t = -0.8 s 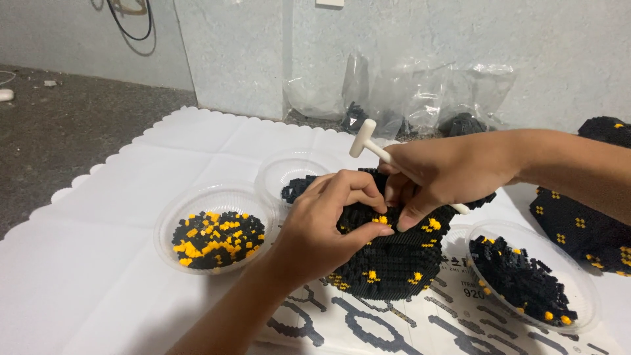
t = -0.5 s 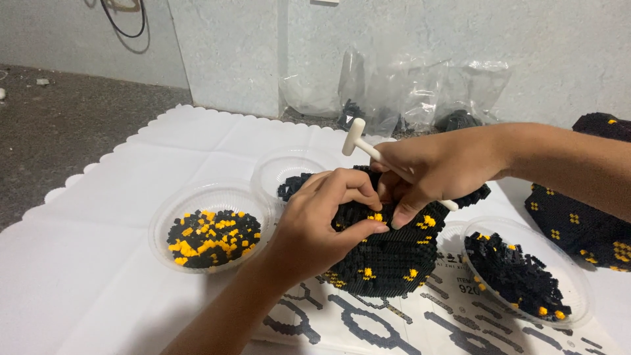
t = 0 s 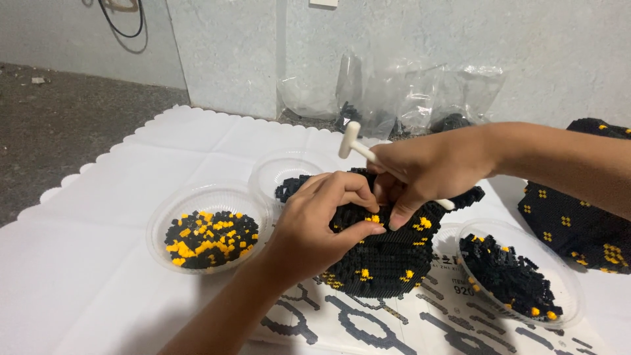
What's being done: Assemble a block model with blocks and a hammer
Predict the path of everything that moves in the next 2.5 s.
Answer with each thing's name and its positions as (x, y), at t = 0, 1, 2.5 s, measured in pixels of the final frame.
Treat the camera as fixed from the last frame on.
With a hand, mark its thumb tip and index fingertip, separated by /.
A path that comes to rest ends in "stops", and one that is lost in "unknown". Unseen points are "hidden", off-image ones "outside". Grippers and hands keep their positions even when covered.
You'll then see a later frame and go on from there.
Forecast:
small white hammer: (370, 156) (453, 139) (425, 148)
left hand: (380, 228)/(366, 203) (377, 217)/(384, 176) (379, 233)/(387, 190)
right hand: (388, 230)/(386, 219) (435, 199)/(409, 159) (400, 214)/(400, 200)

